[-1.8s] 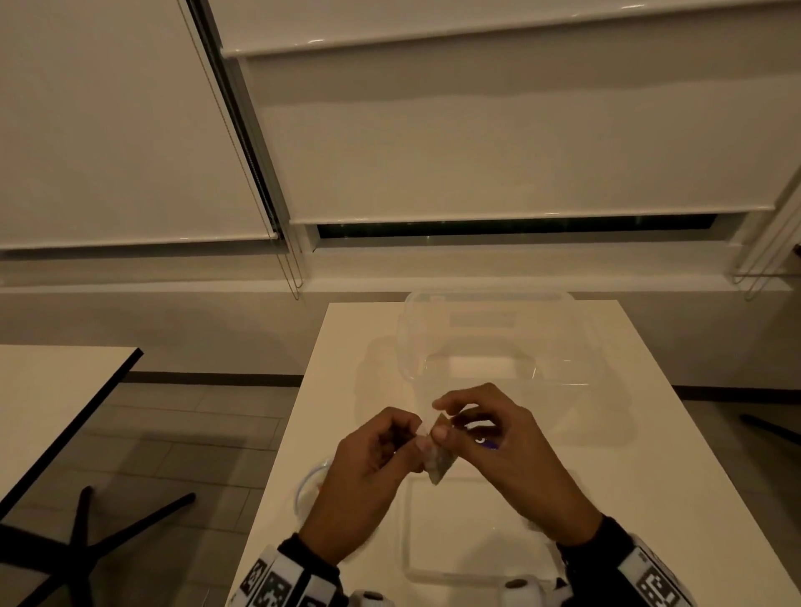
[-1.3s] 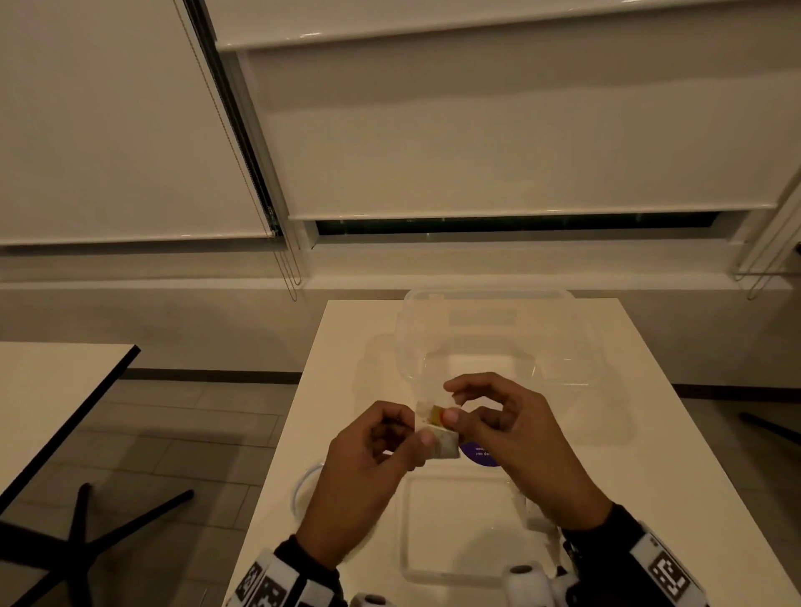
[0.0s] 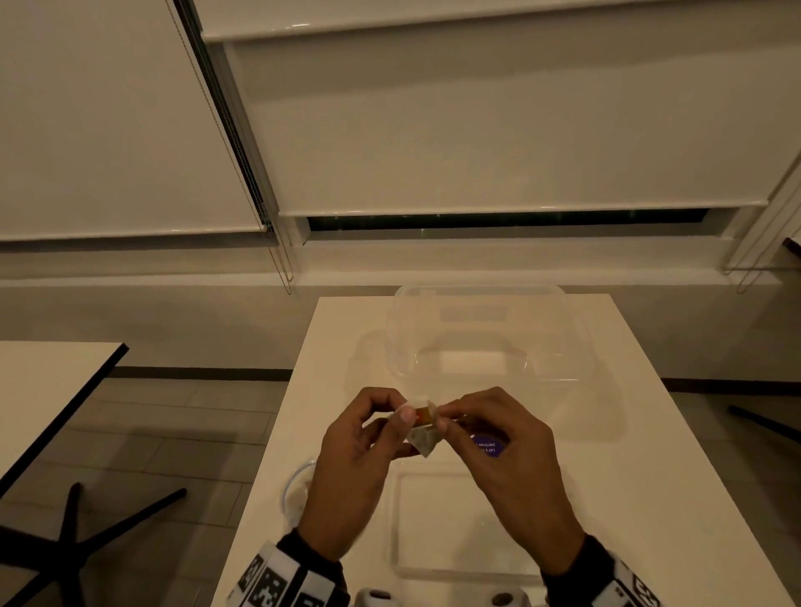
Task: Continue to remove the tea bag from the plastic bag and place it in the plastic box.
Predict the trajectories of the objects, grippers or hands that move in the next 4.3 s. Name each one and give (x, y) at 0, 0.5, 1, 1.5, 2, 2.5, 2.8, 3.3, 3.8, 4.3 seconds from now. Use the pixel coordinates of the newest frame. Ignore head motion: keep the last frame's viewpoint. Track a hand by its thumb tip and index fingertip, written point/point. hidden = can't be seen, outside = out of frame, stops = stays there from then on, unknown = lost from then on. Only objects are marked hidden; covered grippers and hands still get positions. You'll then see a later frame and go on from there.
tea bag with orange tag: (422, 428) (424, 427) (450, 433) (529, 482) (535, 505) (529, 519) (533, 529) (535, 521) stops
left hand: (407, 412)/(409, 413) (419, 415)/(422, 407) (453, 418)/(453, 405) (533, 469)/(533, 465) (535, 510)/(525, 495) (513, 515)/(512, 508) (519, 531)/(513, 529) (476, 482)/(475, 480) (336, 513)/(331, 502) (325, 513)/(329, 504)
right hand: (439, 426)/(438, 412) (434, 428)/(440, 424) (464, 434)/(467, 435) (565, 479)/(552, 455) (541, 498)/(540, 496) (532, 502)/(536, 501) (533, 503)/(532, 498) (542, 480)/(542, 471) (432, 518)/(435, 511) (376, 519)/(377, 515)

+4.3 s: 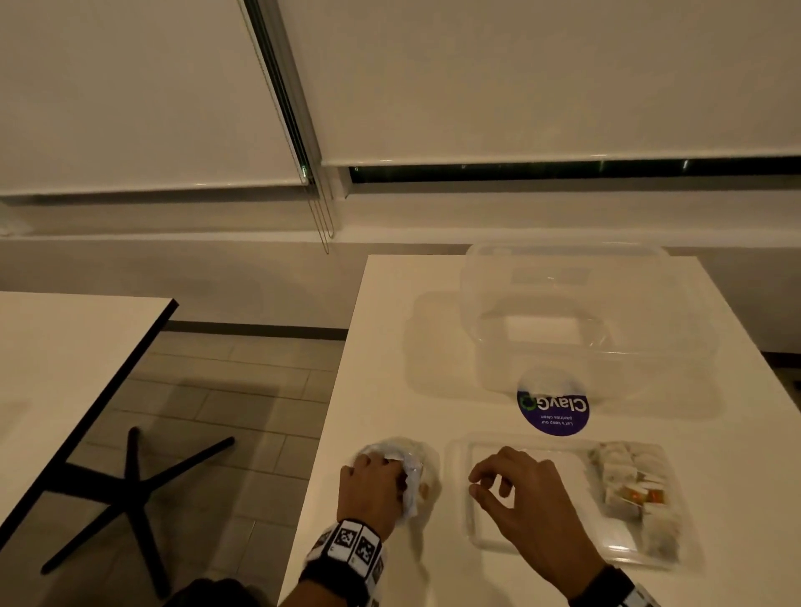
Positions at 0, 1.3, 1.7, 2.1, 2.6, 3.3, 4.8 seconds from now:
tea bag with orange tag: hidden (383, 454) (393, 437) (433, 408) (470, 412) (500, 432) (575, 425)
left hand: (399, 481)/(400, 470) (377, 450)/(386, 434) (371, 454)/(378, 434) (438, 409)/(436, 406) (458, 402)/(454, 396) (505, 423)/(505, 423) (577, 412)/(584, 413)
right hand: (468, 496)/(470, 493) (394, 453)/(376, 432) (406, 434)/(404, 434) (426, 436)/(430, 428) (496, 428)/(504, 417) (521, 436)/(530, 441) (601, 430)/(605, 439)

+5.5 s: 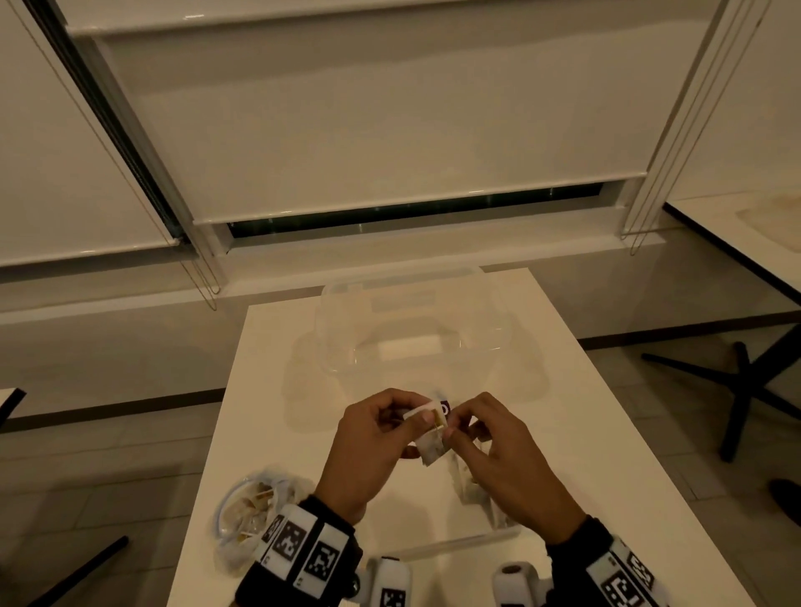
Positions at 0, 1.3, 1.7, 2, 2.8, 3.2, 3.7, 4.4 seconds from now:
tea bag with orange tag: (429, 433) (475, 496) stops
tea bag with orange tag: hidden hidden hidden hidden (259, 499) (231, 505) (214, 501) (242, 465)
left hand: (426, 414)/(430, 408) (463, 505)/(460, 500) (462, 509)/(459, 501) (400, 461)/(398, 463) (262, 491)/(261, 506) (213, 490)/(211, 508) (201, 483)/(206, 501) (119, 458)/(119, 468)
right hand: (446, 430)/(448, 435) (481, 471)/(478, 471) (483, 471)/(482, 470) (471, 461)/(474, 451) (365, 497)/(360, 490) (268, 514)/(257, 491) (249, 510)/(238, 464) (252, 465)/(261, 490)

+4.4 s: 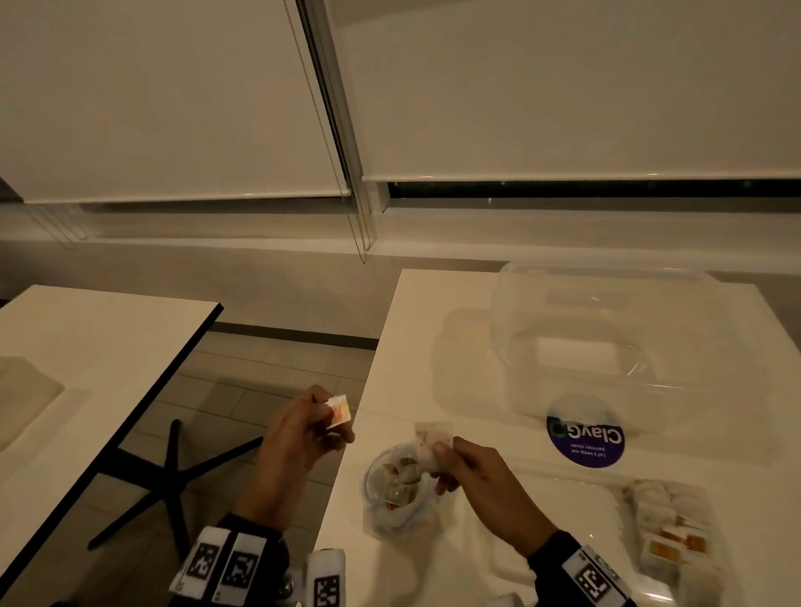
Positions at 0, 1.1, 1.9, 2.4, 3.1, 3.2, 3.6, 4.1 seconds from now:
tea bag with orange tag: (433, 447) (464, 469) (485, 486) (489, 479) (490, 465) (482, 456) (480, 446) (494, 457)
left hand: (333, 407)/(340, 421) (444, 474)/(451, 480) (457, 451)/(467, 423) (466, 476)/(476, 469) (478, 450)/(477, 441) (467, 444)/(470, 437) (469, 447)/(466, 433) (483, 447)/(491, 442)
right hand: (438, 447)/(434, 471) (473, 450)/(483, 486) (482, 463)/(480, 485) (496, 452)/(479, 468) (493, 444)/(480, 444) (496, 440)/(491, 425) (504, 447)/(507, 438) (525, 458)/(516, 449)

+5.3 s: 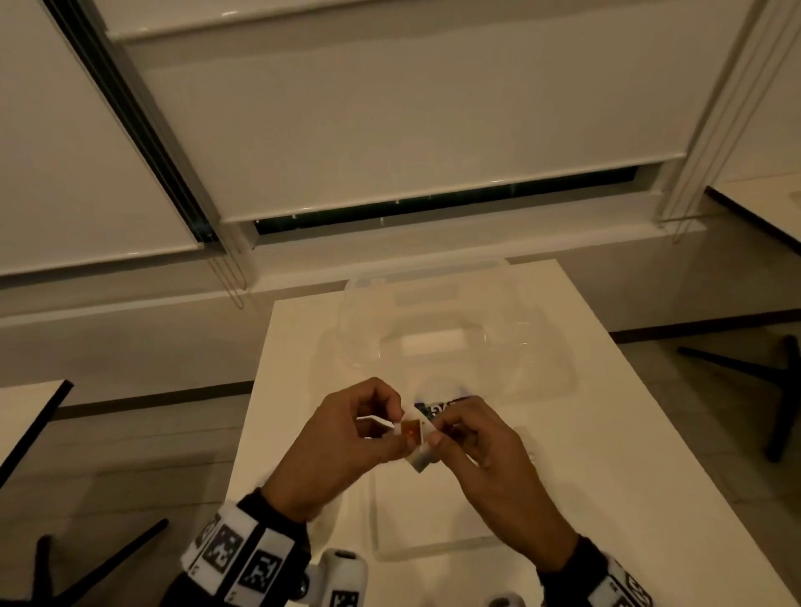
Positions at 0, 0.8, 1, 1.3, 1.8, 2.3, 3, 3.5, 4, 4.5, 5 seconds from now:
tea bag with orange tag: (418, 442) (534, 431) (524, 445) (520, 474) (513, 483) (507, 480) (481, 479) (459, 479) (459, 479) hidden hidden
tea bag with orange tag: hidden hidden hidden hidden hidden hidden hidden hidden (267, 491) (273, 445) (291, 445)
left hand: (417, 440)/(398, 425) (515, 424)/(508, 405) (510, 434)/(508, 421) (507, 481)/(505, 473) (515, 500)/(508, 486) (488, 499)/(496, 486) (289, 487)/(298, 489) (286, 497)/(288, 501) (252, 499)/(247, 481) (263, 455)/(278, 472) (276, 437)/(284, 434)
right hand: (427, 434)/(429, 441) (520, 425)/(530, 429) (520, 451)/(521, 453) (531, 478)/(525, 479) (510, 474)/(511, 479) (511, 479)/(510, 486) (434, 477)/(434, 470) (303, 500)/(305, 498) (276, 506)/(260, 474) (276, 451)/(269, 436) (302, 428)/(313, 425)

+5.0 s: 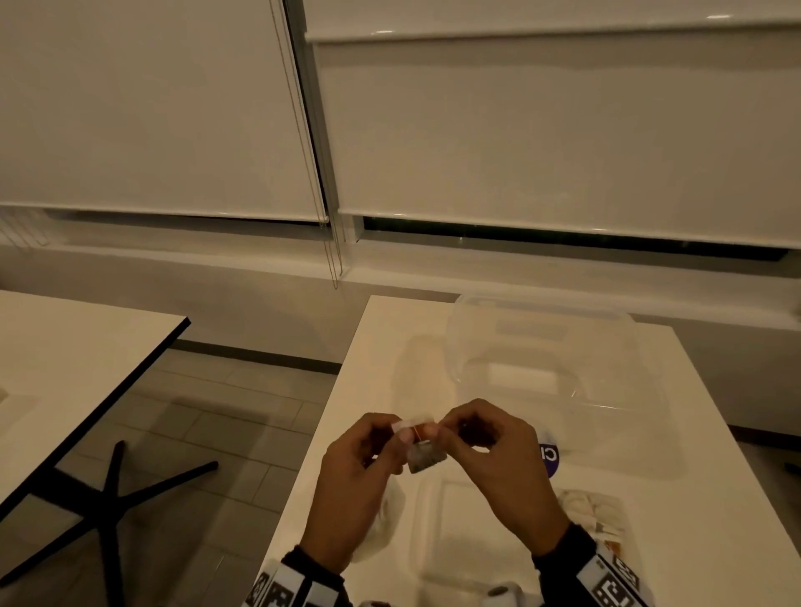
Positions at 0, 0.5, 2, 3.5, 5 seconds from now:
tea bag with orange tag: (419, 444) (434, 422) (472, 415) (542, 421) (592, 547)
left hand: (407, 433)/(412, 432) (420, 414)/(424, 410) (459, 388)/(472, 391) (530, 390)/(540, 389) (600, 564)/(583, 548)
right hand: (434, 432)/(444, 433) (455, 430)/(457, 417) (483, 421)/(496, 411) (558, 419)/(565, 418) (605, 548)/(611, 545)

